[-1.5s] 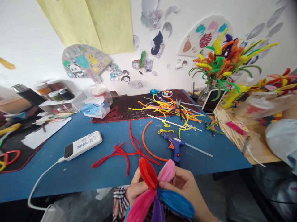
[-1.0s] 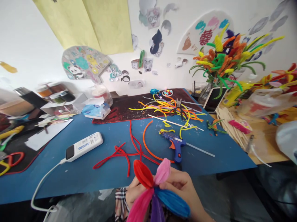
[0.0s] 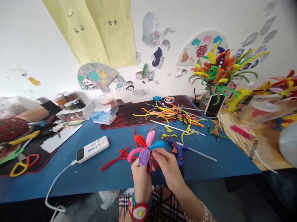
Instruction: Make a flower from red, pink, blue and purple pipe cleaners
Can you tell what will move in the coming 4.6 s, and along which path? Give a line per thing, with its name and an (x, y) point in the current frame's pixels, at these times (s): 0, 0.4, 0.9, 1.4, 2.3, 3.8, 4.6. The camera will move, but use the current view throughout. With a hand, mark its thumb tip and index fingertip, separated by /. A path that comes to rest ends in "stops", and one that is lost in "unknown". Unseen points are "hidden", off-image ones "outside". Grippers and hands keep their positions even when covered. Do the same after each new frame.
multicolored pipe cleaner flower: (147, 151) (150, 151) (153, 167) (158, 181) (155, 183) (139, 162) (110, 178)
light pink pipe cleaner petal: (150, 138) (154, 139) (156, 153) (159, 164) (198, 136) (200, 139) (200, 139)
left hand: (148, 154)/(151, 165) (152, 153)/(153, 156) (152, 168)/(152, 171) (157, 182)/(156, 177) (155, 183)/(156, 185) unknown
right hand: (153, 153)/(150, 157) (153, 153)/(153, 152) (155, 170)/(156, 167) (161, 179)/(159, 177) (201, 146)/(199, 141) (145, 165)/(147, 167) (125, 178)/(124, 179)

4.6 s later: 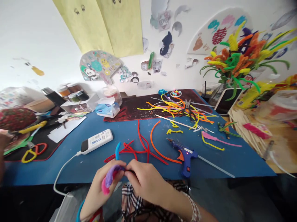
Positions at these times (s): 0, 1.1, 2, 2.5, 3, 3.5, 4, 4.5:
multicolored pipe cleaner flower: (113, 171) (77, 174) (154, 173) (156, 173) (158, 171) (162, 169) (158, 174) (158, 180)
left hand: (123, 169)/(125, 165) (98, 166)/(97, 165) (161, 178)/(159, 166) (163, 182)/(156, 160) (165, 183)/(156, 158) (165, 176)/(156, 154) (164, 180)/(158, 161) (167, 197)/(164, 182)
right hand: (129, 173)/(127, 173) (174, 151)/(168, 144) (172, 181)/(159, 173) (171, 182)/(161, 176) (171, 175)/(165, 174) (182, 170)/(179, 173) (175, 177)/(166, 176) (174, 182)/(164, 178)

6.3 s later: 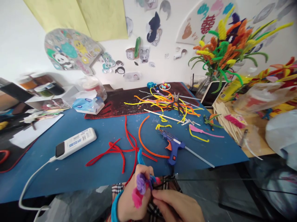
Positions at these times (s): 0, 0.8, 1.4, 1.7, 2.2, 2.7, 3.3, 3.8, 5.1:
multicolored pipe cleaner flower: (142, 182) (141, 191) (134, 194) (133, 191) (144, 199) (144, 184) (146, 187) (141, 185) (141, 190)
left hand: (149, 186)/(148, 183) (146, 203)/(143, 196) (141, 203)/(138, 195) (141, 193)/(138, 187) (150, 202)/(151, 195) (145, 185)/(142, 175) (150, 193)/(149, 184) (143, 181)/(144, 184) (145, 190)/(142, 193)
right hand: (159, 199)/(153, 196) (152, 189)/(155, 184) (148, 180)/(149, 180) (154, 214)/(149, 211) (156, 184)/(154, 190) (154, 179)/(153, 183) (156, 175)/(154, 182) (151, 187)/(145, 185) (147, 191)/(149, 190)

